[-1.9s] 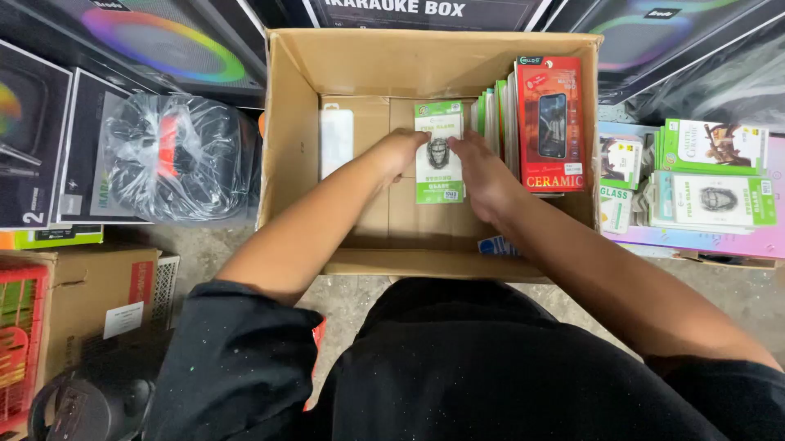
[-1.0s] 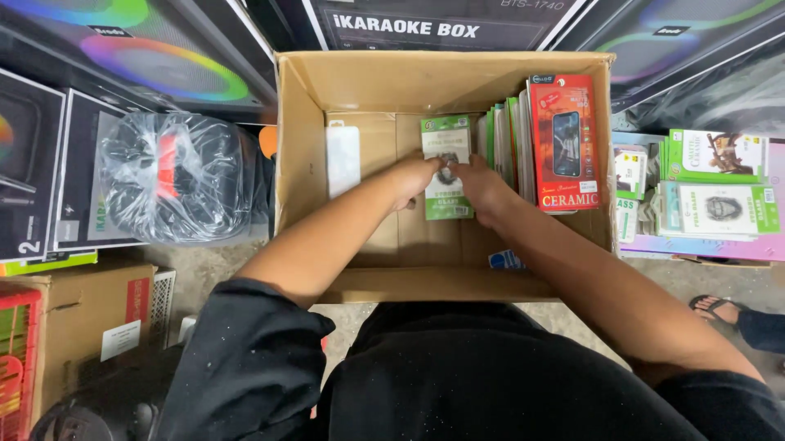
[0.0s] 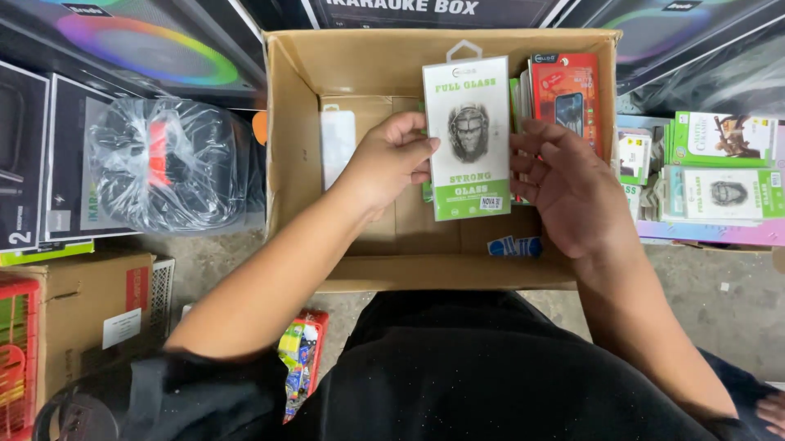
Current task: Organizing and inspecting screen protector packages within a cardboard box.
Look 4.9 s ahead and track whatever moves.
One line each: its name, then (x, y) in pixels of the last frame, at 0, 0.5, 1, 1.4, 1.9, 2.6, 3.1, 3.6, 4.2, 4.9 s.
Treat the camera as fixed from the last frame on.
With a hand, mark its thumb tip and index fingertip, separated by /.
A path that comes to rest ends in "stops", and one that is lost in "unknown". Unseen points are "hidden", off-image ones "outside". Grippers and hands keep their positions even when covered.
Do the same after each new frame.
white and green Full Glass screen protector package: (467, 138) (500, 146) (505, 142) (539, 150) (551, 171) (662, 220) (706, 211) (689, 204) (784, 195) (713, 193)
left hand: (437, 141)/(443, 133) (462, 152)/(467, 134) (467, 143)/(470, 131) (469, 147)/(470, 134) (477, 160)/(487, 147) (587, 184)/(585, 156) (628, 208)/(618, 208) (606, 206)/(608, 185) (713, 209)/(722, 168) (664, 209)/(646, 177)
right hand: (553, 144)/(527, 126) (577, 167)/(551, 149) (511, 239)/(530, 201) (579, 209)/(600, 213) (607, 217)/(597, 197) (705, 243)/(708, 226) (761, 238)/(764, 203) (750, 238)/(761, 203) outside (777, 205)/(768, 194)

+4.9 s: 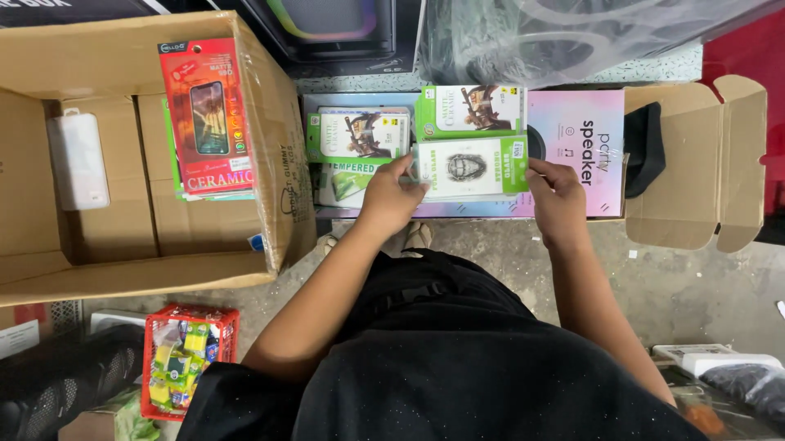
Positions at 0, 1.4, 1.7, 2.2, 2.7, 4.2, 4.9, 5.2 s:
green Matte Ceramic screen protector package: (187, 136) (187, 136) (187, 136) (187, 136) (173, 139) (160, 141) (91, 161) (104, 158)
left hand: (426, 187)/(411, 155) (430, 191)/(409, 161) (416, 245)/(418, 199) (9, 154)/(84, 139) (167, 121)/(180, 126) (154, 150)/(177, 142) (59, 193)/(83, 178) (72, 193)/(92, 187)
right hand: (530, 174)/(528, 162) (534, 169)/(537, 160) (529, 144)/(537, 128) (192, 159)/(174, 146) (138, 185)/(155, 155) (152, 167)/(165, 145) (121, 175)/(115, 136) (135, 182)/(120, 131)

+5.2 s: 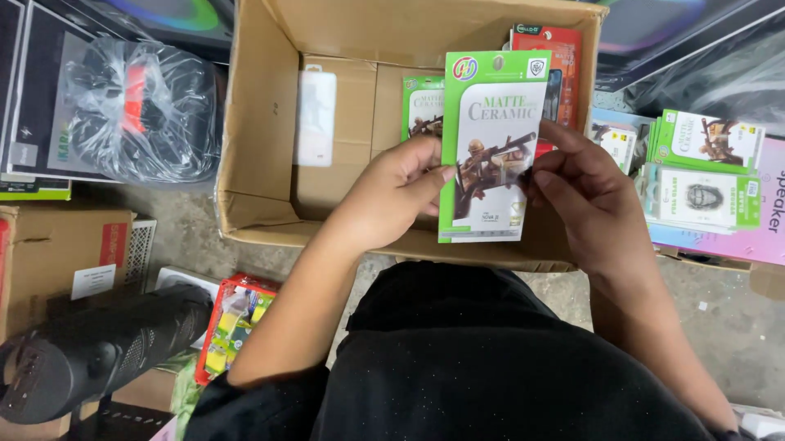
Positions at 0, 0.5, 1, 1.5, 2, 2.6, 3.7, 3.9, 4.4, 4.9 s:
green Matte Ceramic screen protector package: (492, 147) (495, 138) (499, 136) (539, 125) (492, 138) (484, 139) (591, 162) (636, 178) (776, 199) (733, 197)
left hand: (452, 175)/(459, 171) (463, 168)/(474, 155) (469, 159)/(480, 147) (455, 149)/(460, 129) (445, 145)/(455, 126) (437, 148)/(448, 126) (485, 158)/(474, 131) (540, 169)/(537, 138) (695, 201)/(701, 175) (679, 203)/(676, 184)
right hand: (541, 178)/(539, 126) (532, 207)/(561, 159) (522, 222)/(521, 181) (582, 200)/(575, 182) (570, 205)/(550, 180) (557, 209)/(547, 185) (638, 219)/(629, 201) (686, 234)/(680, 217) outside outside

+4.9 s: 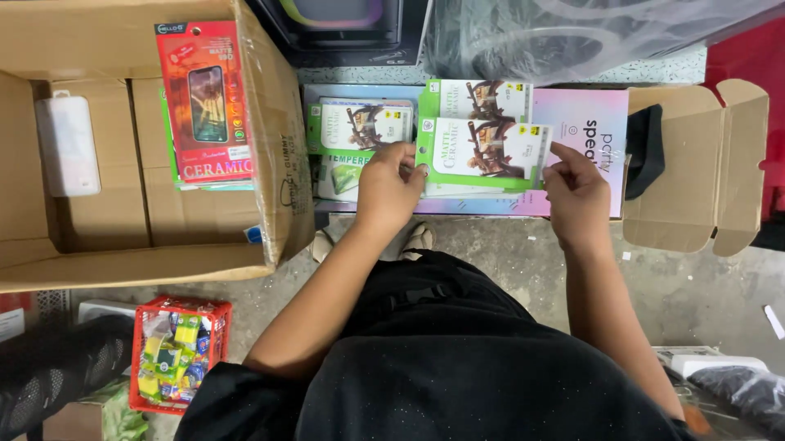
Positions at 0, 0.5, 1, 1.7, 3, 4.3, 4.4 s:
left hand: (423, 168)/(415, 149) (421, 175)/(414, 165) (423, 178)/(412, 169) (391, 219)/(392, 175) (191, 124)/(203, 131) (211, 137)/(220, 135) (197, 136)/(204, 128)
right hand: (547, 172)/(548, 148) (535, 171)/(532, 154) (531, 173)/(530, 158) (514, 132)/(517, 119) (144, 139)/(161, 128) (171, 156)/(198, 127) (153, 153)/(176, 126)

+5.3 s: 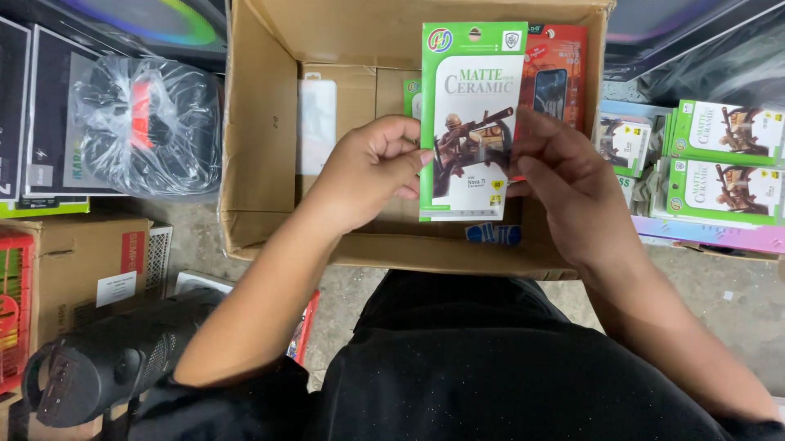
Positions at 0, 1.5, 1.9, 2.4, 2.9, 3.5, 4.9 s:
green Matte Ceramic screen protector package: (471, 123) (491, 133) (492, 142) (498, 139) (557, 166) outside (701, 191)
left hand: (426, 158)/(432, 148) (410, 140)/(423, 126) (420, 144)/(433, 141) (425, 141)/(435, 138) (489, 149)/(494, 123) (719, 216)/(689, 160) (653, 206)/(626, 188)
right hand: (526, 163)/(519, 116) (546, 177)/(546, 159) (553, 184)/(550, 170) (614, 185)/(633, 148) (625, 225)/(639, 187) outside (779, 206)/(772, 187)

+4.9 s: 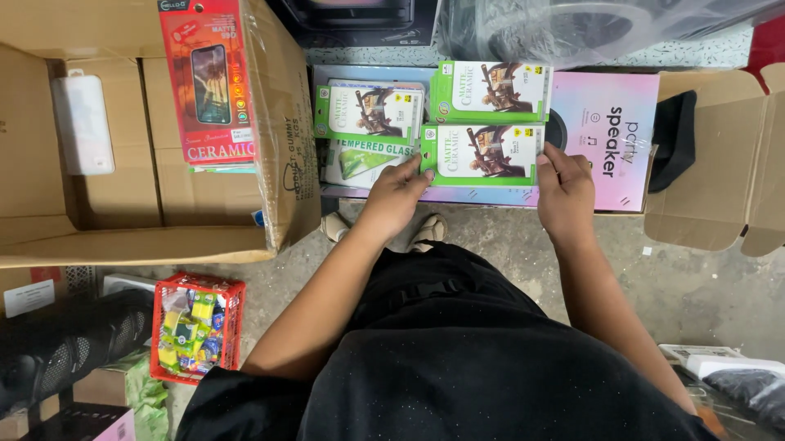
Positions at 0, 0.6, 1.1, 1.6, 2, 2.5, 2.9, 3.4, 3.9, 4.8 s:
green Matte Ceramic screen protector package: (207, 97) (207, 97) (207, 97) (207, 97) (207, 97) (212, 107) (245, 110) (240, 115) (224, 109) (127, 102)
left hand: (430, 174)/(418, 157) (434, 175)/(426, 156) (430, 185)/(427, 168) (226, 276)/(289, 221) outside/(0, 64) (154, 90)/(162, 104) (205, 112)/(222, 115) (207, 113)/(220, 124) (183, 115)/(197, 108) (12, 127)/(35, 115)
right hand: (544, 163)/(542, 143) (541, 162)/(545, 147) (549, 156)/(558, 143) (512, 104)/(510, 84) (124, 93)/(113, 51) (139, 101)/(163, 96) (175, 106)/(198, 102) (187, 114)/(210, 103) (174, 132)/(180, 113) (89, 145)/(75, 100)

